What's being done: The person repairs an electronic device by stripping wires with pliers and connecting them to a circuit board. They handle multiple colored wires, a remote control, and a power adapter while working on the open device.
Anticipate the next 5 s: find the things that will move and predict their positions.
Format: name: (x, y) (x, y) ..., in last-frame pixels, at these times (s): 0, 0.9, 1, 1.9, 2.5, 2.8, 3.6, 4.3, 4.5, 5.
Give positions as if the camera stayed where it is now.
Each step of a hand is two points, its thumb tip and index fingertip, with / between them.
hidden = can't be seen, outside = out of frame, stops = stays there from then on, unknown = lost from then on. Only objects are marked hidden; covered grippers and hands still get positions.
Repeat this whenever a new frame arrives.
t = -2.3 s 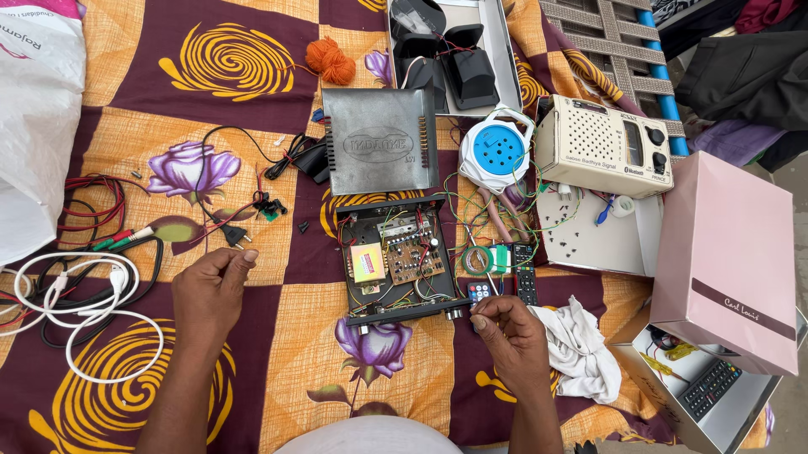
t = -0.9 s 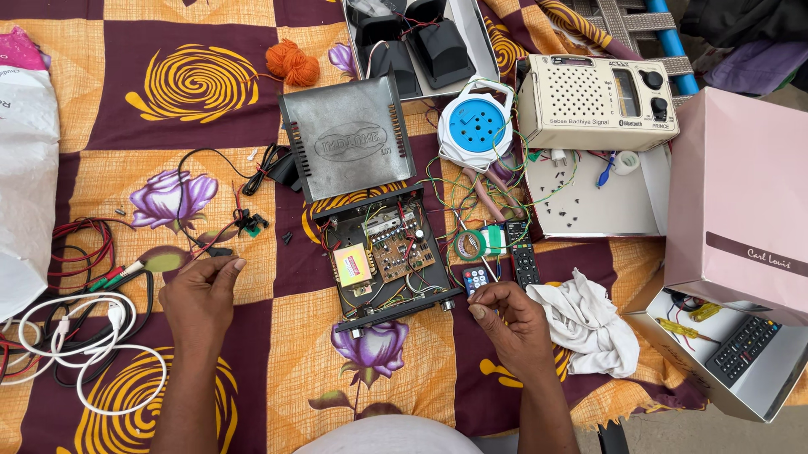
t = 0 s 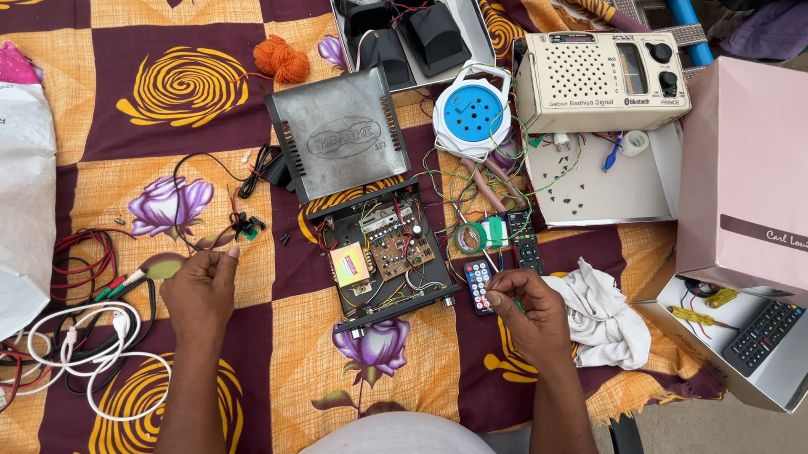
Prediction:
left hand: (233, 251)/(226, 268) (224, 258)/(212, 238) (220, 266)/(207, 229) (248, 253)/(217, 226) (250, 242)/(246, 255) (252, 249)/(239, 237) (252, 290)/(230, 257) (250, 289)/(240, 268) (257, 286)/(251, 266) (253, 269)/(253, 265)
right hand: (491, 297)/(496, 290) (492, 296)/(495, 290) (491, 296)/(495, 291) (364, 324)/(365, 292) (382, 354)/(381, 333) (404, 342)/(402, 325) (264, 288)/(270, 279) (286, 269)/(283, 259) (287, 268)/(278, 254) (304, 257)/(307, 240)

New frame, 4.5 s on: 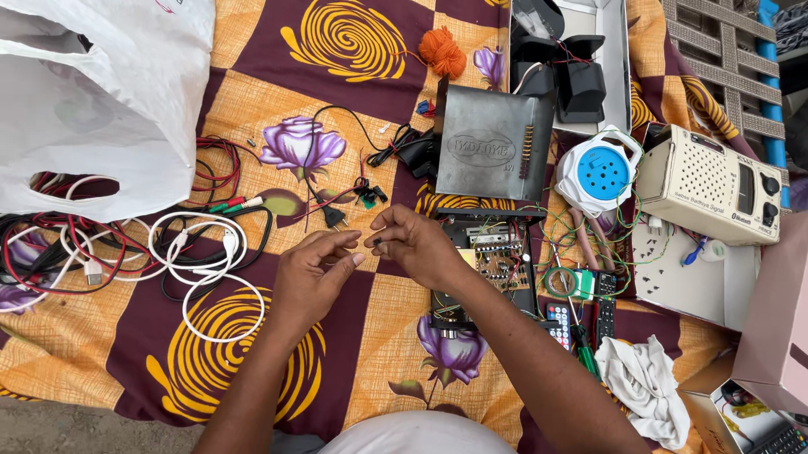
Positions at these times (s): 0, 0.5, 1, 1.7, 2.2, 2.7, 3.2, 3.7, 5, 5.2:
green and yellow twisted wire: (571, 242) (571, 242) (571, 242) (571, 242) (571, 242) (571, 242) (571, 242) (585, 227) (591, 236) (587, 234)
small black plastic piece: (377, 242) (379, 235) (381, 229) (397, 233) stops
left hand: (359, 258)/(357, 237) (348, 239)/(347, 235) (364, 232)/(353, 225) (358, 263)/(364, 248) (355, 282)/(343, 263) (361, 252)/(364, 250) (427, 269)/(430, 247) (399, 269)/(402, 251) (387, 262)/(385, 244) (435, 205)/(406, 186)
right hand: (379, 248)/(375, 233) (414, 246)/(421, 231) (603, 322)/(604, 311) (638, 328)/(639, 319) (633, 328)/(635, 318) (637, 295)/(637, 288) (573, 231)/(572, 222) (591, 246)/(592, 242) (604, 249)/(597, 238) (579, 246)/(587, 242)

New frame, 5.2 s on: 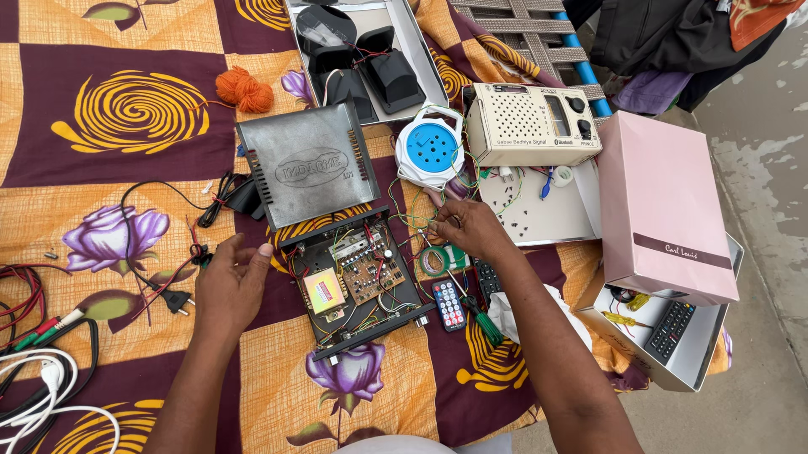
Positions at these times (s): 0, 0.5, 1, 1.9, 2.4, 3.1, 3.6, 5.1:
grey metal cover: (308, 164) (315, 172) (287, 158) stops
open black amplifier with circuit board: (353, 281) (353, 281) (353, 281) (354, 290) (336, 294) (338, 302) stops
blue and white extension reel: (431, 149) (431, 149) (431, 149) (431, 149) (431, 149) (431, 149) (425, 163) (425, 107)
left hand: (267, 247)/(239, 237) (266, 220)/(259, 222) (270, 201)/(255, 224) (284, 257)/(285, 245) (263, 274)/(255, 261) (255, 308)/(245, 282) (269, 324)/(266, 297) (317, 327)/(316, 301)
right hand: (434, 230)/(442, 223) (427, 219)/(432, 218) (430, 224)/(424, 216) (424, 221)/(425, 217) (475, 215)/(472, 207) (468, 182)/(468, 169) (438, 174)/(467, 159) (461, 150)/(457, 139)

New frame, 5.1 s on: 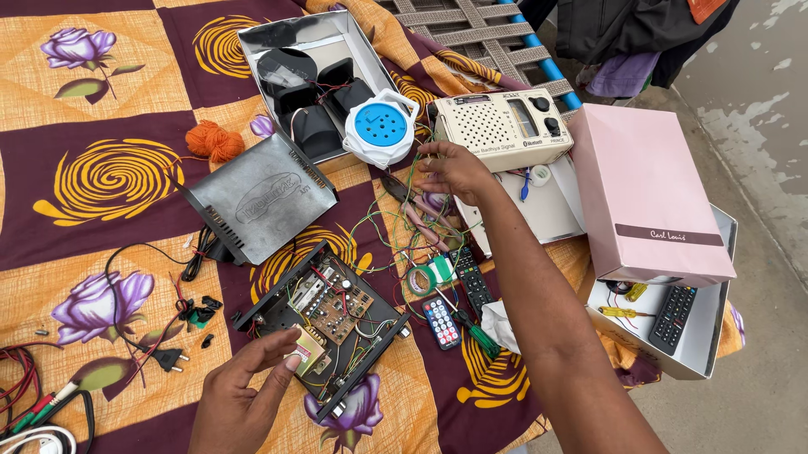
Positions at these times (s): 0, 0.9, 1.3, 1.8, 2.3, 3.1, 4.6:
green and yellow twisted wire: (401, 217) (418, 215) (409, 216) (404, 214) (404, 214) (400, 222) (420, 205)
white plug with short wires: (475, 180) (475, 180) (478, 191) (503, 205) (492, 220) stops
left hand: (294, 362)/(292, 335) (289, 365)/(289, 338) (286, 372)/(285, 345) (260, 368)/(260, 344) (249, 374)/(246, 349) (254, 383)/(257, 357) (216, 383)/(215, 355)
right hand: (426, 159)/(423, 148) (509, 209)/(506, 204) (479, 194)/(490, 184) (509, 216)/(509, 207) (492, 181)/(486, 169) (457, 204)/(453, 201) (418, 224)/(416, 214)

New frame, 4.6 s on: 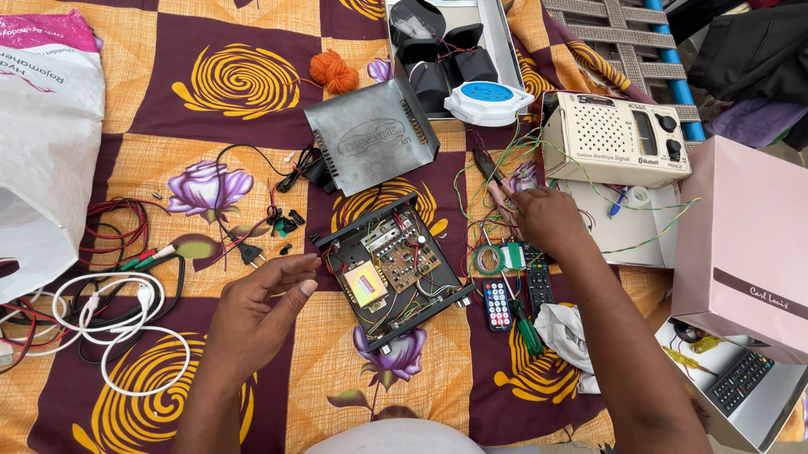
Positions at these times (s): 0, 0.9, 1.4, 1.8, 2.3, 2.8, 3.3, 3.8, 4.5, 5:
pink-handled pliers: (497, 184) (497, 184) (497, 184) (574, 181) (579, 180) (578, 187) stops
green-handled screwdriver: (521, 318) (521, 318) (521, 318) (521, 318) (521, 318) (528, 307) (629, 317) (636, 326) stops
green and white plug: (513, 256) (513, 256) (513, 256) (513, 256) (513, 256) (513, 252) (513, 252) (503, 249) (574, 257) (559, 257)
green and yellow twisted wire: (518, 189) (496, 186) (532, 182) (593, 168) (573, 178) (534, 201) (529, 201) (515, 197) (545, 201) (549, 201)
left hand: (309, 287)/(312, 262) (341, 305)/(345, 279) (327, 311)/(332, 288) (459, 277)/(456, 255) (513, 244)/(514, 239) (502, 256)/(482, 231) (503, 251)/(496, 206) (501, 230)/(502, 196) (548, 188)/(525, 153) (565, 239)/(561, 244)
right hand: (513, 206)/(512, 196) (468, 203)/(471, 195) (580, 166)/(573, 172) (793, 127)/(780, 132) (714, 184)/(715, 175) (532, 312)/(549, 285) (649, 336)/(657, 320) (540, 271)/(521, 244) (597, 263)/(579, 255) (634, 257)/(658, 232)

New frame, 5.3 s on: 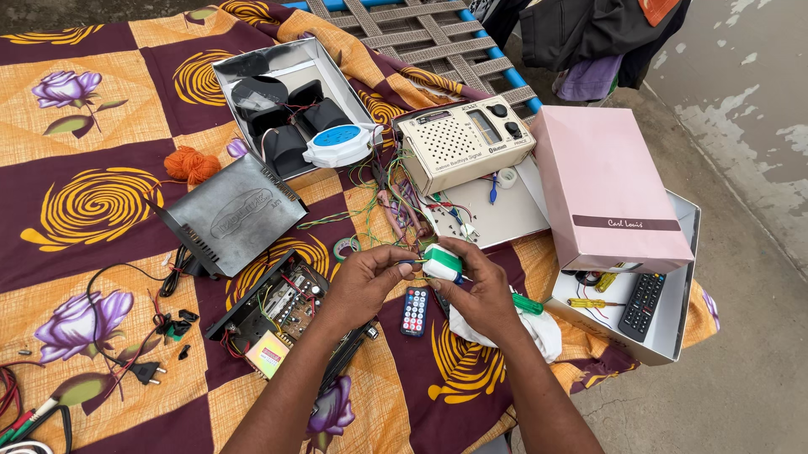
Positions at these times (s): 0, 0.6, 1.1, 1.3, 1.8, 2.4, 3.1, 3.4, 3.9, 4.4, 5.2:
pink-handled pliers: (393, 204) (393, 204) (393, 204) (393, 204) (393, 204) (393, 204) (393, 204) (393, 204) (395, 193) (379, 190) (418, 233)
green-handled screwdriver: (515, 299) (515, 299) (515, 299) (515, 299) (515, 299) (515, 299) (515, 299) (483, 275) (485, 286) (486, 295) (486, 295)
green and white plug: (442, 262) (455, 286) (451, 299) (443, 292) (437, 282) (448, 310) (444, 316) (429, 317) (439, 319) stops
green and yellow twisted wire: (391, 218) (396, 227) (395, 228) (389, 225) (386, 224) (381, 226) (385, 227) (387, 225) (385, 227) (359, 222) (362, 233)
left hand: (406, 266)/(416, 259) (407, 272)/(415, 256) (427, 275)/(428, 286) (413, 270)/(417, 273) (400, 272)/(401, 271) (381, 267)/(380, 257) (396, 289)/(389, 271) (406, 308)/(408, 289) (400, 316)/(396, 310) (394, 319)/(389, 314) (401, 329)/(393, 322)
right hand: (431, 283)/(437, 242) (469, 282)/(450, 271) (472, 281)/(442, 289) (457, 284)/(435, 284) (433, 304)/(434, 268) (439, 328)/(431, 292) (433, 337)/(435, 293) (487, 274)/(489, 263) (414, 203)/(413, 201) (392, 228)/(407, 204) (437, 232)/(442, 226)

